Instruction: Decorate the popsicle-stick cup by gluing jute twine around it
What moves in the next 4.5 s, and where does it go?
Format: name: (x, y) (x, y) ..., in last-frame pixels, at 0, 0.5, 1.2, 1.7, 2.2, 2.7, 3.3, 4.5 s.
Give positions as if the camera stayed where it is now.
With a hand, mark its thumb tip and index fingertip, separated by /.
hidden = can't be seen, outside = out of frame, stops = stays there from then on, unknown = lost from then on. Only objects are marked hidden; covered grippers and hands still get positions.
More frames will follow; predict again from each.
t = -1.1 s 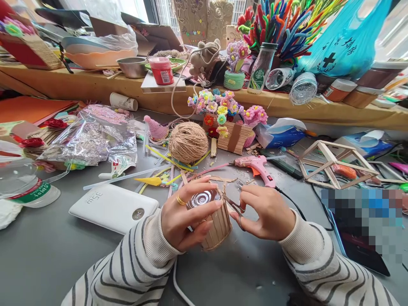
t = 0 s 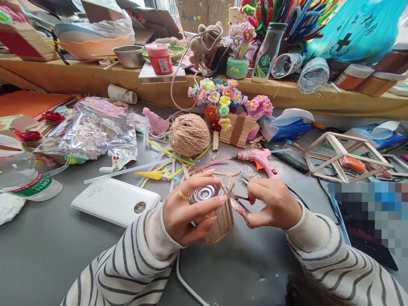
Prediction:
small metal scissors: (237, 200) (237, 199) (252, 187) (258, 192) (263, 186) (242, 214) (241, 214) (249, 218)
left hand: (209, 217)/(226, 202) (209, 216)/(227, 203) (208, 215)/(224, 200) (197, 207)/(217, 192) (194, 204)/(216, 191) (197, 215)/(220, 205) (200, 219)/(223, 213) (204, 219)/(229, 215)
right hand: (240, 205)/(254, 207) (239, 204)/(253, 208) (245, 194)/(264, 204) (250, 213)/(268, 203) (252, 199)/(279, 199) (239, 262)/(252, 222) (236, 245)/(254, 220) (250, 236)/(270, 227)

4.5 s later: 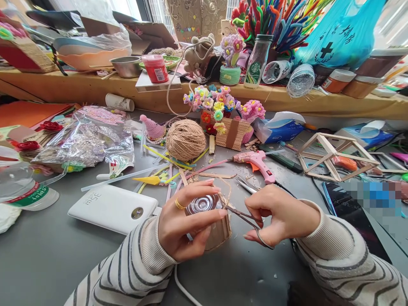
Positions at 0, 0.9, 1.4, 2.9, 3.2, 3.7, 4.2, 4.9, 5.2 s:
popsicle-stick cup: (209, 221) (210, 221) (209, 220) (194, 237) (203, 210) (204, 204) stops
small metal scissors: (245, 218) (247, 219) (252, 205) hidden hidden hidden hidden hidden hidden
left hand: (201, 221)/(224, 216) (203, 222)/(226, 215) (200, 221)/(223, 214) (180, 198)/(182, 168) (210, 219)/(220, 207) (216, 235)/(188, 175) (214, 231)/(189, 176) (213, 221)/(185, 178) (212, 218)/(186, 177)
right hand: (246, 237)/(265, 227) (250, 238)/(274, 227) (240, 220)/(271, 217) (214, 271)/(205, 195) (232, 196)/(217, 176) (221, 195)/(207, 183) (218, 206)/(208, 186) stops

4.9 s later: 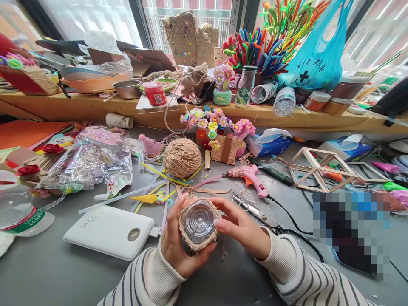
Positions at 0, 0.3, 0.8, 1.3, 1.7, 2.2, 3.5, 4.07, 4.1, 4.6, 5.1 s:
popsicle-stick cup: (200, 224) (199, 223) (153, 230) (191, 232) (195, 203) (186, 203) (180, 206) (181, 210) (181, 211) (186, 211) (173, 208)
jute twine strand: hidden hidden hidden hidden hidden hidden hidden (217, 197) (216, 196) (212, 203) (212, 207)
left hand: (210, 239)/(183, 198) (210, 236)/(184, 196) (118, 223)/(142, 189) (185, 234)/(166, 187) (168, 194)/(172, 175) (160, 190)/(180, 178) (149, 192)/(170, 179) (152, 189)/(180, 180) (153, 188)/(180, 180) (161, 187)/(185, 182) (149, 188)/(183, 179)
right hand: (213, 223)/(204, 203) (213, 223)/(204, 204) (254, 185)/(247, 190) (230, 215)/(234, 221) (215, 254)/(209, 242) (216, 238)/(215, 227) (312, 154)/(308, 151) (224, 204)/(225, 203) (222, 204)/(224, 202) (210, 205)/(213, 206) (217, 218)/(218, 208)

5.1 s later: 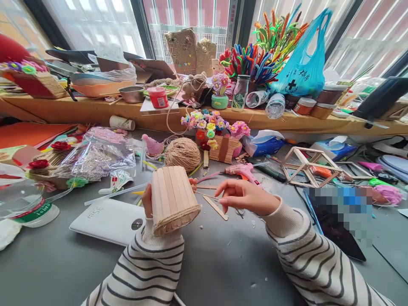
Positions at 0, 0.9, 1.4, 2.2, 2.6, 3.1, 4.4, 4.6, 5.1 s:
popsicle-stick cup: (174, 199) (169, 197) (171, 198) (168, 199) (168, 200) (169, 199) (204, 217) (207, 216) (209, 221)
jute twine strand: (210, 196) (224, 190) (214, 187) (222, 186) (223, 184) (224, 181) (222, 183) (221, 185) (216, 202)
left hand: (152, 179)/(183, 173) (149, 179)/(179, 169) (151, 177)/(179, 168) (145, 179)/(173, 168) (147, 178)/(177, 173) (147, 180)/(175, 173) (194, 194)/(199, 182) (196, 197)/(202, 183) (212, 212)/(202, 183)
right hand: (215, 203)/(216, 198) (255, 190)/(257, 194) (260, 170)/(254, 159) (247, 176)/(247, 182) (246, 166)/(252, 179) (250, 157)/(259, 180) (239, 184)/(236, 182) (227, 197)/(228, 186) (218, 203)/(223, 204)

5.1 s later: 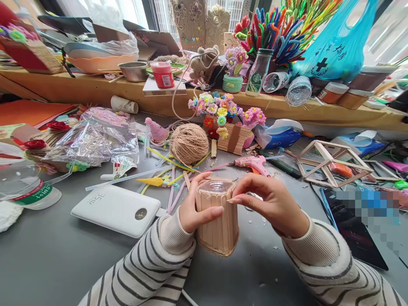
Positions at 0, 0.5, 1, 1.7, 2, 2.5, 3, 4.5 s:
popsicle-stick cup: (217, 217) (215, 217) (213, 218) (213, 219) (213, 220) (212, 219) (210, 221) (213, 230)
jute twine strand: (227, 197) (227, 196) (222, 200) (221, 202) (221, 202) (220, 201) (221, 199) (217, 195)
left hand: (223, 209)/(210, 174) (216, 205)/(209, 172) (220, 205)/(210, 174) (219, 201)/(209, 174) (219, 203)/(209, 175) (218, 200)/(207, 175) (211, 201)/(203, 176) (200, 193)/(208, 180)
right hand: (231, 200)/(236, 201) (231, 197)/(232, 197) (226, 203)/(227, 206) (224, 203)/(224, 205) (224, 203)/(224, 205) (224, 203)/(226, 205) (229, 198)/(229, 199) (226, 199)/(226, 201)

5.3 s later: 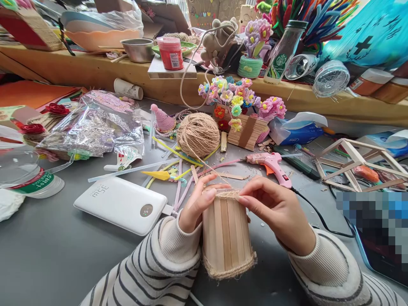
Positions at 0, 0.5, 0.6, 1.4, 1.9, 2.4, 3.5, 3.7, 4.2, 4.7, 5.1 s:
popsicle-stick cup: (227, 233) (226, 233) (227, 233) (226, 233) (225, 229) (226, 237) (225, 257) (223, 256) (227, 247) (226, 221) (226, 218)
jute twine strand: (229, 195) (229, 194) (229, 195) (232, 201) (244, 206) (243, 211) (252, 250) (251, 247) (251, 216) (243, 205) (236, 198)
left hand: (214, 189)/(218, 178) (212, 185)/(218, 179) (212, 188)/(218, 178) (215, 205)/(216, 176) (222, 226)/(214, 171) (205, 227)/(214, 170) (194, 265)/(233, 184) (189, 258)/(232, 185) (208, 227)/(224, 175) (223, 219)/(213, 169) (214, 198)/(207, 168)
right hand: (237, 197)/(240, 200) (237, 196)/(241, 200) (239, 196)/(242, 200) (241, 203)/(237, 203) (253, 208)/(247, 208) (253, 215)/(248, 215) (256, 256)/(252, 235) (252, 251)/(254, 242) (256, 224)/(253, 219) (246, 201)/(249, 207) (240, 197)/(245, 201)

